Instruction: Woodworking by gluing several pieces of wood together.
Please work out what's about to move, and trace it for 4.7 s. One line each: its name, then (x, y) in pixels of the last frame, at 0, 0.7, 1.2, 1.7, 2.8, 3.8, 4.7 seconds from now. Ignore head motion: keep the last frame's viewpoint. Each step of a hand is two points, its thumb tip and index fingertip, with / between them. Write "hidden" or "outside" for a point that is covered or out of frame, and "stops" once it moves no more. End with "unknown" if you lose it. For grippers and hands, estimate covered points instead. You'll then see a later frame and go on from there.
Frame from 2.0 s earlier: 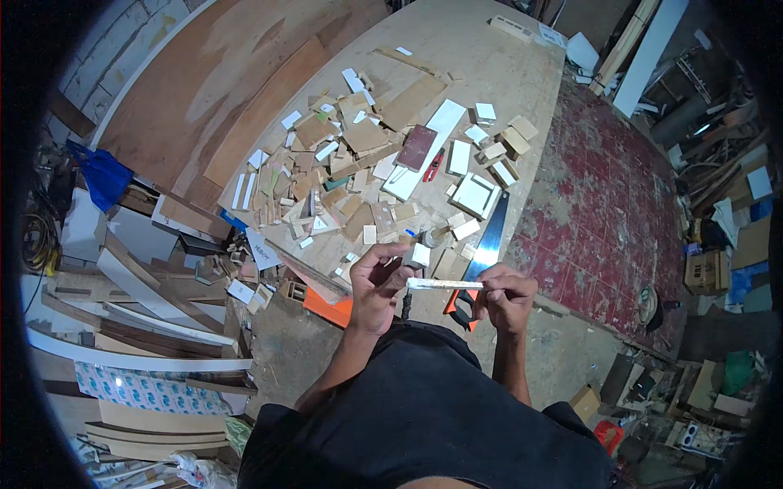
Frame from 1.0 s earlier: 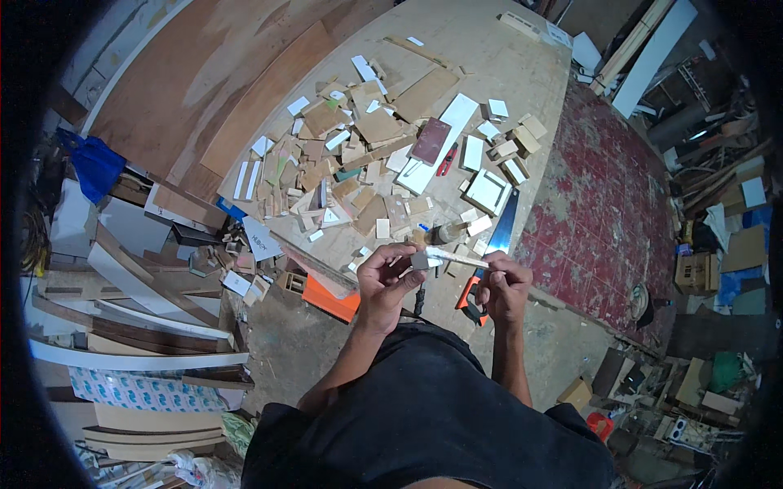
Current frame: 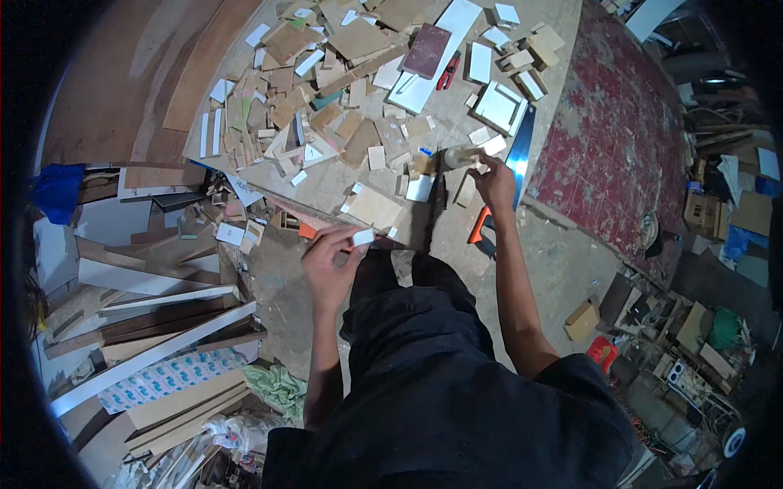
small white-faced wood block: (362, 237) (392, 213) (394, 213) stops
left hand: (363, 246)/(353, 229) (392, 220)/(398, 208) (392, 217)/(399, 207) (392, 216)/(403, 206) (395, 212)/(393, 209) stops
right hand: (472, 171)/(481, 153) (402, 230)/(404, 218) (398, 224)/(402, 215) (398, 223)/(400, 215) (401, 219)/(402, 215) (402, 220)/(404, 214) (430, 236)/(430, 232)

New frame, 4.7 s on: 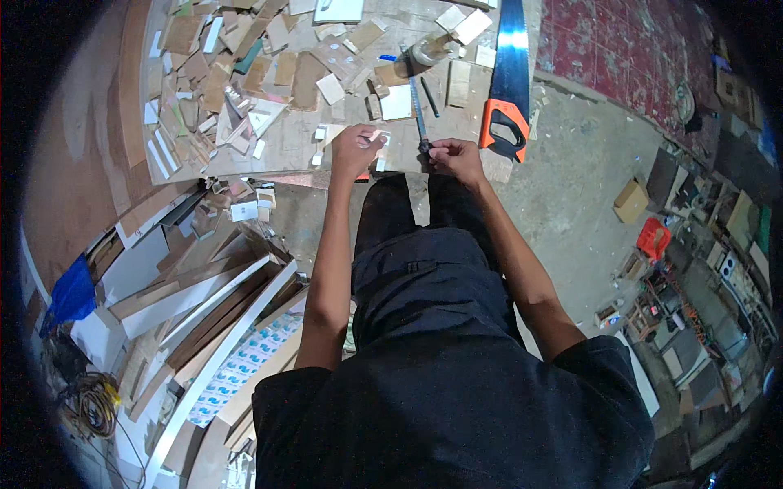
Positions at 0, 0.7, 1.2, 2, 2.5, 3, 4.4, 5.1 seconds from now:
thin wooden glue stick: (438, 44) (438, 44) (438, 44) (438, 44) (438, 44) (438, 44) (459, 59) (460, 54)
left hand: (384, 137)/(375, 131) (379, 141)/(378, 128) (381, 141)/(378, 130) (382, 141)/(375, 130) (383, 140)/(373, 130) (373, 145)/(367, 139) (396, 148)/(371, 138) (398, 150)/(371, 135)
right hand: (432, 150)/(431, 145) (442, 152)/(439, 150) (443, 153)/(440, 151) (445, 154)/(442, 152) (447, 147)/(445, 143) (456, 67)/(474, 62) (505, 57)/(504, 60) (503, 52)/(500, 65)

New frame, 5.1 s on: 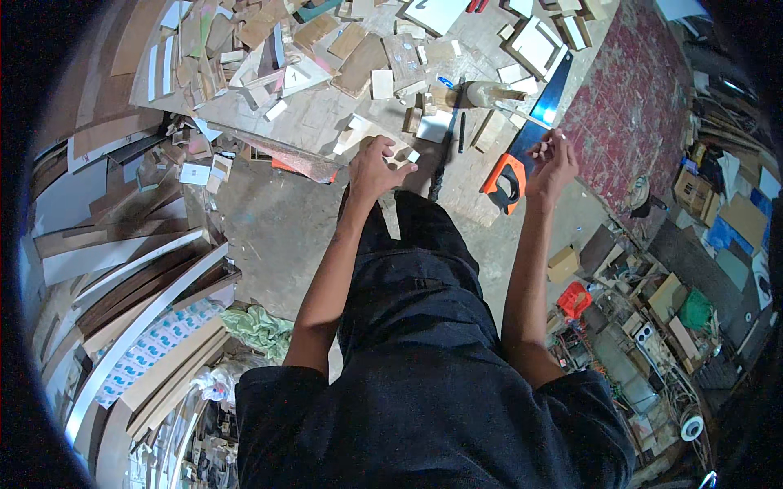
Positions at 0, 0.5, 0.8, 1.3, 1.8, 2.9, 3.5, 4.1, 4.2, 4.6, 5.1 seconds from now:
thin wooden glue stick: (526, 117) (511, 111) (510, 109) (504, 102) stops
flat rectangular plywood piece: (489, 131) (489, 131) (489, 131) (489, 131) (489, 131) (483, 131) (459, 158) (407, 129) (403, 132) stops
left hand: (413, 169)/(391, 145) (412, 160)/(391, 145) (413, 159)/(391, 145) (414, 154)/(392, 146) (410, 151)/(388, 144) (408, 147)/(387, 145) (397, 141)/(385, 143) (383, 150)/(379, 148) (378, 149)/(376, 147) (374, 146)/(374, 144) (374, 143)/(373, 147)
right hand: (556, 131)/(548, 139) (525, 118)/(526, 118) (520, 114)/(523, 112) (476, 139)/(495, 141) (516, 121)/(522, 110) (508, 131)/(516, 110) (482, 144)/(471, 151) (423, 123)/(418, 113) (424, 125)/(419, 115) (419, 130)/(411, 121) (418, 127)/(411, 119)

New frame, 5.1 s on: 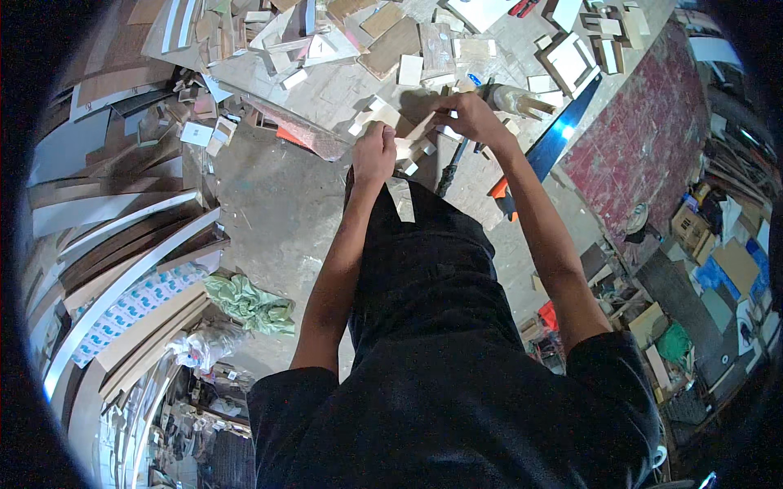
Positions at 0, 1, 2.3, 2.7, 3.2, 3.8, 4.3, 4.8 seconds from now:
small white-faced wood block: (428, 148) (428, 148) (428, 148) (428, 148) (428, 148) (420, 156) (429, 185) (433, 212)
white-topped wooden panel with small legs: (393, 127) (393, 127) (393, 127) (393, 127) (393, 127) (383, 135) (397, 150) (437, 173)
flat rectangular plywood piece: (421, 127) (432, 125) (482, 167) (483, 173) stops
left hand: (390, 129)/(389, 133) (387, 128)/(385, 131) (425, 154)/(423, 138) (423, 153)/(422, 137) (368, 154)/(363, 151) (369, 140)/(365, 138) (380, 142)/(377, 138) (399, 146)/(403, 139)
right hand: (439, 120)/(433, 111) (448, 125)/(442, 113) (486, 176)/(489, 172) (490, 180)/(492, 176) (453, 141)/(453, 130) (402, 111)/(400, 104) (413, 122)/(401, 129) (442, 148)/(419, 137)

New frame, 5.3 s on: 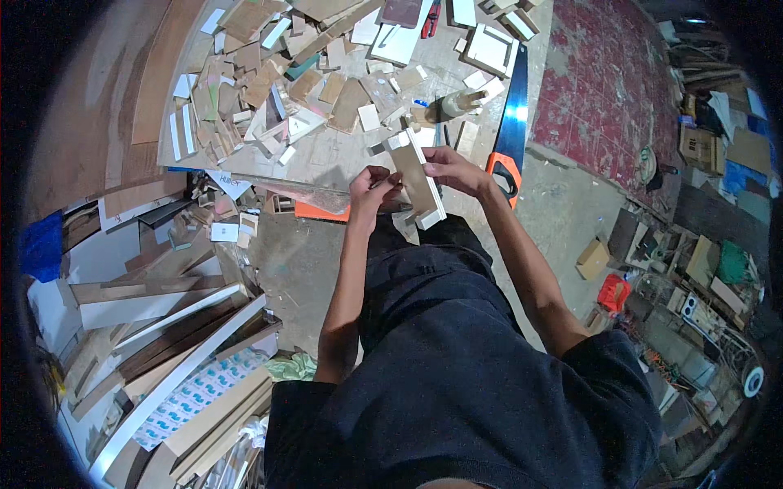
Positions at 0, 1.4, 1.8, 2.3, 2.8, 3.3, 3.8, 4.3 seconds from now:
small white-faced wood block: (431, 219) (425, 216) (430, 213) (462, 224) (544, 136) hidden hidden hidden
white-topped wooden panel with small legs: (414, 177) (410, 164) (424, 172) (470, 180) (563, 78) outside outside outside
left hand: (394, 177)/(389, 175) (414, 225)/(407, 191) (403, 211)/(400, 188) (374, 179)/(367, 178) (400, 190)/(357, 165) (395, 196)/(342, 173) (399, 208)/(383, 196) (397, 218)/(386, 208)
right hand: (423, 170)/(404, 161) (408, 165)/(409, 153) (416, 163)/(414, 144) (463, 173)/(458, 155) (559, 82)/(549, 78) outside outside outside

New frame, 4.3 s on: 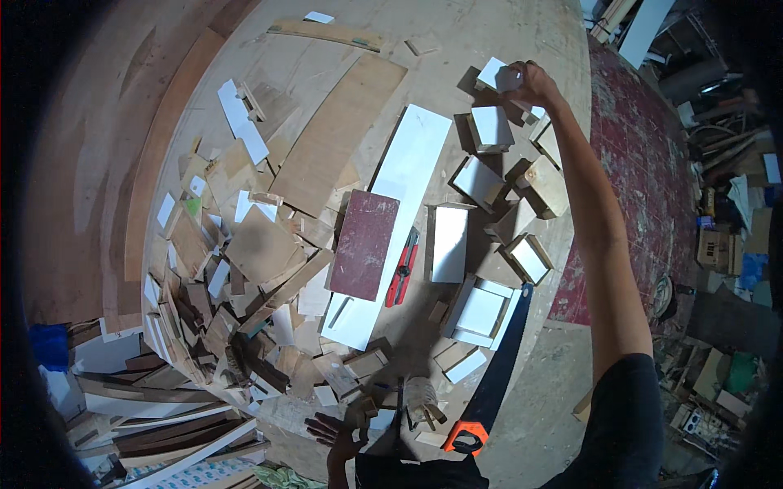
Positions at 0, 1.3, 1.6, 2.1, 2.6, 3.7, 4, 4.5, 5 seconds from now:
left hand: (366, 439)/(358, 424) (363, 430)/(357, 418) (369, 425)/(346, 410) (347, 446)/(337, 442) outside outside (219, 373)/(212, 368) (218, 344)/(205, 331) (180, 332)/(156, 326)
right hand: (505, 96)/(508, 66) (598, 195)/(597, 190) (556, 380)/(554, 378) (541, 457)/(538, 453) (497, 449)/(493, 444) (338, 458)/(348, 453) (321, 443)/(337, 442) (313, 439)/(322, 431) (318, 439)/(328, 430)

